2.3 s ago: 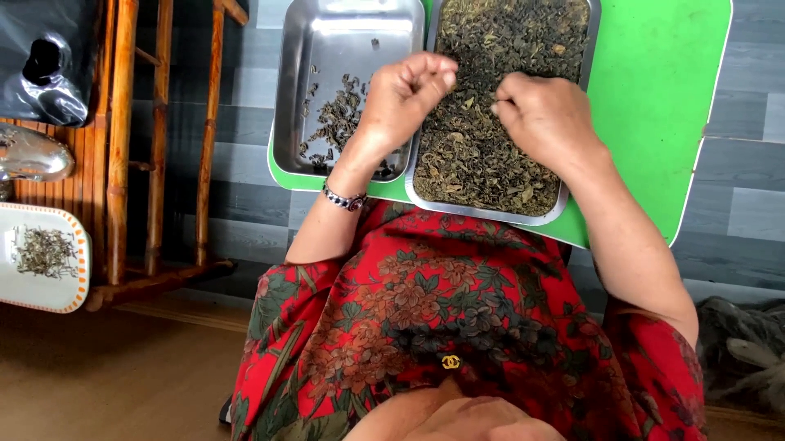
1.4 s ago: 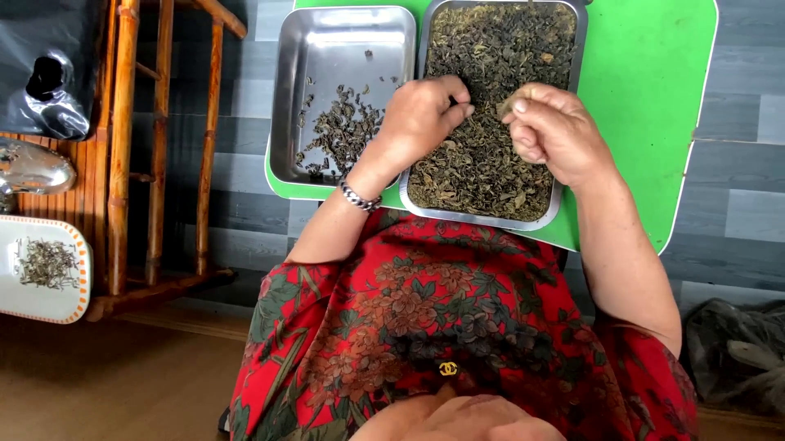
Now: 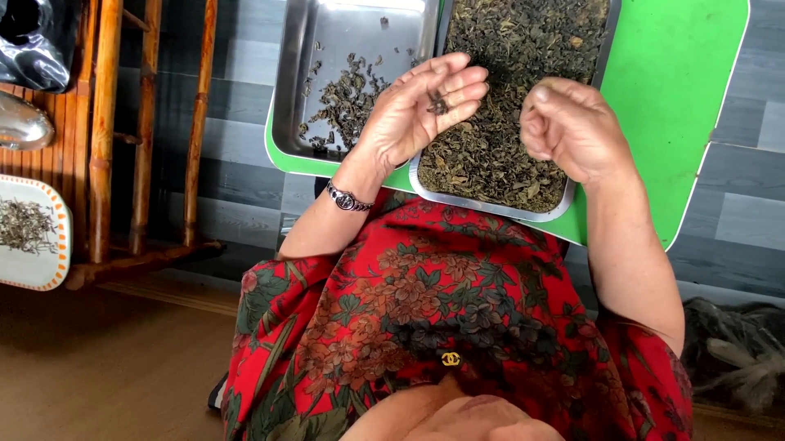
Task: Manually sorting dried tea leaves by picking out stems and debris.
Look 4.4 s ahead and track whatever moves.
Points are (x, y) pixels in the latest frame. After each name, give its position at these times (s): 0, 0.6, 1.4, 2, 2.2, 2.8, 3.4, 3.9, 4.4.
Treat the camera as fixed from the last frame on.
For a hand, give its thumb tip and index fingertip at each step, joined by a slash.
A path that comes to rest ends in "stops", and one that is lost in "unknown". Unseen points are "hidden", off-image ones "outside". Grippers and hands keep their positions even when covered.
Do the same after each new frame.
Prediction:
small bunch of dark tea leaves: (438, 105) hidden hidden (383, 66) hidden hidden hidden hidden hidden
left hand: (443, 71)/(467, 58) (448, 68)/(462, 65) (458, 112)/(454, 117) (387, 72)/(388, 70) (362, 75)/(360, 53) (417, 104)/(419, 87) (427, 115)/(427, 121) (459, 96)/(456, 96) (433, 72)/(449, 45)
right hand: (531, 97)/(531, 116) (482, 127)/(485, 116) (537, 113)/(540, 97) (466, 89)/(458, 98) (424, 47)/(392, 48) (461, 139)/(470, 137) (505, 125)/(509, 125) (520, 117)/(523, 113) (443, 138)/(437, 137)

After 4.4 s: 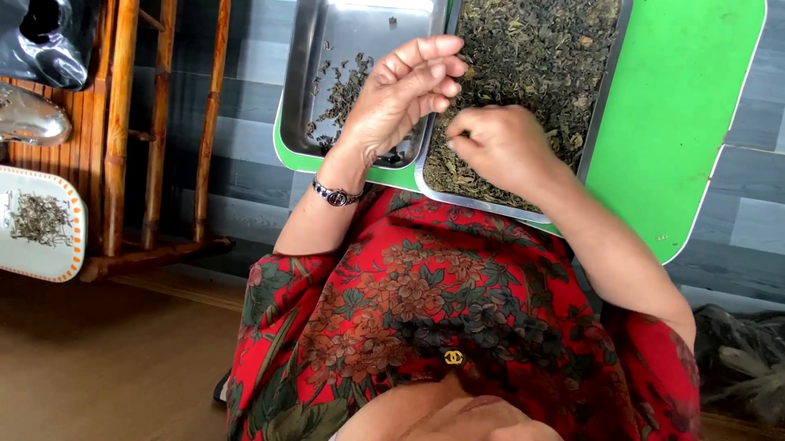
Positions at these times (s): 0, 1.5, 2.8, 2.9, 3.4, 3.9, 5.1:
left hand: (443, 71)/(459, 44) (438, 138)/(438, 141) (463, 110)/(458, 108) (463, 109)/(459, 104) (465, 107)/(482, 91) (475, 100)/(486, 94) (524, 131)/(516, 130)
right hand: (452, 137)/(446, 136) (484, 125)/(481, 119) (499, 128)/(495, 135) (510, 128)/(507, 132) (489, 143)/(499, 160) (520, 128)/(524, 130) (522, 127)/(527, 138)

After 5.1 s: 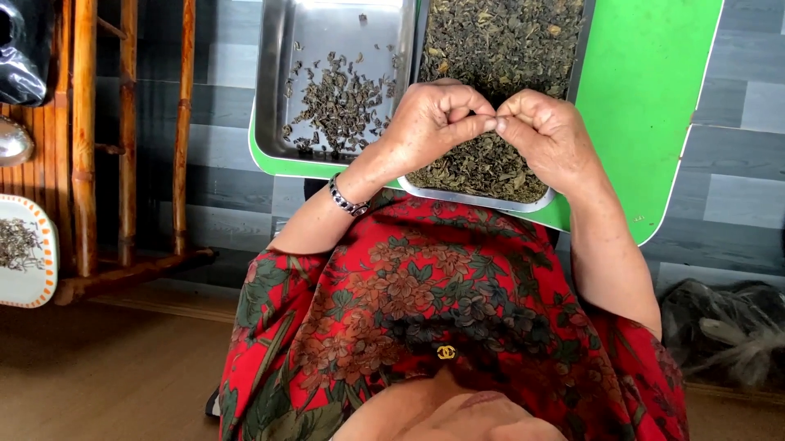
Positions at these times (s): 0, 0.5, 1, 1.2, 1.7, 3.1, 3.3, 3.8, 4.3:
left hand: (496, 123)/(490, 123) (454, 88)/(448, 99) (436, 84)/(434, 80) (431, 78)/(438, 70) (472, 117)/(476, 125) (454, 92)/(457, 92) (448, 96)/(453, 89) (449, 108)/(453, 98) (475, 136)/(480, 135)
right hand: (495, 119)/(501, 130) (504, 133)/(520, 111) (459, 138)/(463, 137) (484, 124)/(482, 123) (518, 117)/(513, 114) (508, 118)/(505, 119) (498, 134)/(501, 119) (476, 133)/(481, 140) (509, 152)/(516, 140)

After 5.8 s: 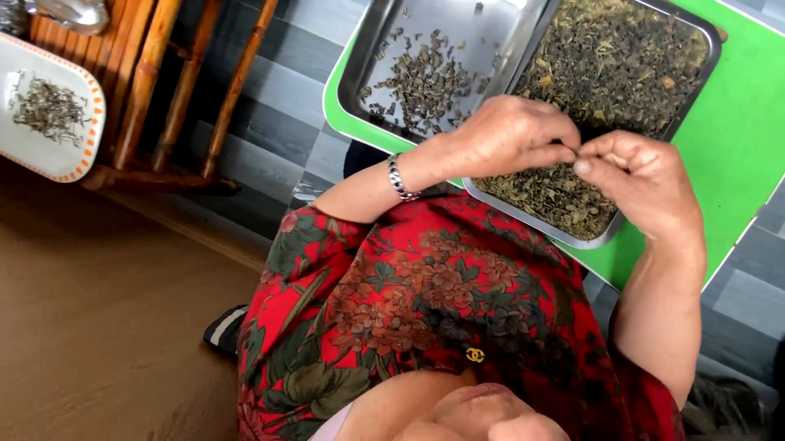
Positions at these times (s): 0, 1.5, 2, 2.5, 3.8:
left hand: (573, 156)/(576, 150) (601, 158)/(595, 159) unknown
right hand: (580, 165)/(580, 159) (690, 157)/(694, 163) (672, 156)/(677, 158) (676, 157)/(681, 157) (550, 178)/(541, 175)

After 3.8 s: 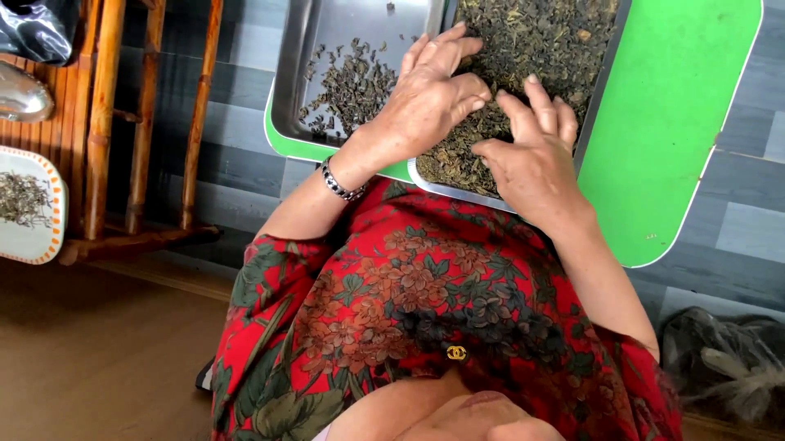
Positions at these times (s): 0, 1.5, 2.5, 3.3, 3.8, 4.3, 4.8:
left hand: (484, 105)/(480, 101) (480, 123)/(483, 105) (508, 177)/(507, 176) (501, 113)/(504, 119) (491, 70)/(502, 75) (471, 66)/(487, 49) (470, 70)/(483, 54)
right hand: (484, 157)/(474, 156) (502, 129)/(510, 132) (552, 119)/(550, 107) (559, 123)/(557, 110) (549, 121)/(551, 108) (471, 167)/(490, 115) (496, 142)/(508, 139)

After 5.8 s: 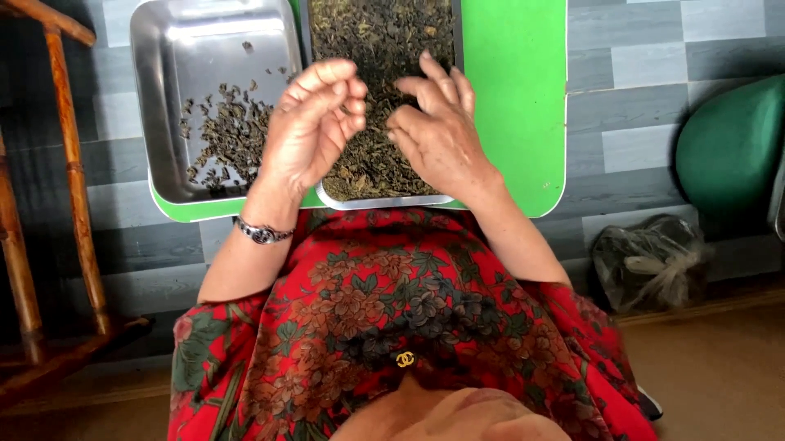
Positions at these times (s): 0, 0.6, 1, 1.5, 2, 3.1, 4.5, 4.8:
left hand: (347, 85)/(352, 69) (349, 94)/(360, 83) (388, 118)/(392, 108) (394, 130)/(394, 122) (395, 129)/(394, 107) (375, 126)/(376, 131) (382, 122)/(384, 113) (392, 124)/(392, 103)
right hand: (390, 131)/(400, 134) (396, 129)/(400, 127) (396, 124)/(402, 121) (402, 125)/(403, 121) (400, 115)/(404, 114) (413, 101)/(414, 107) (411, 113)/(403, 108) (409, 111)/(402, 105)

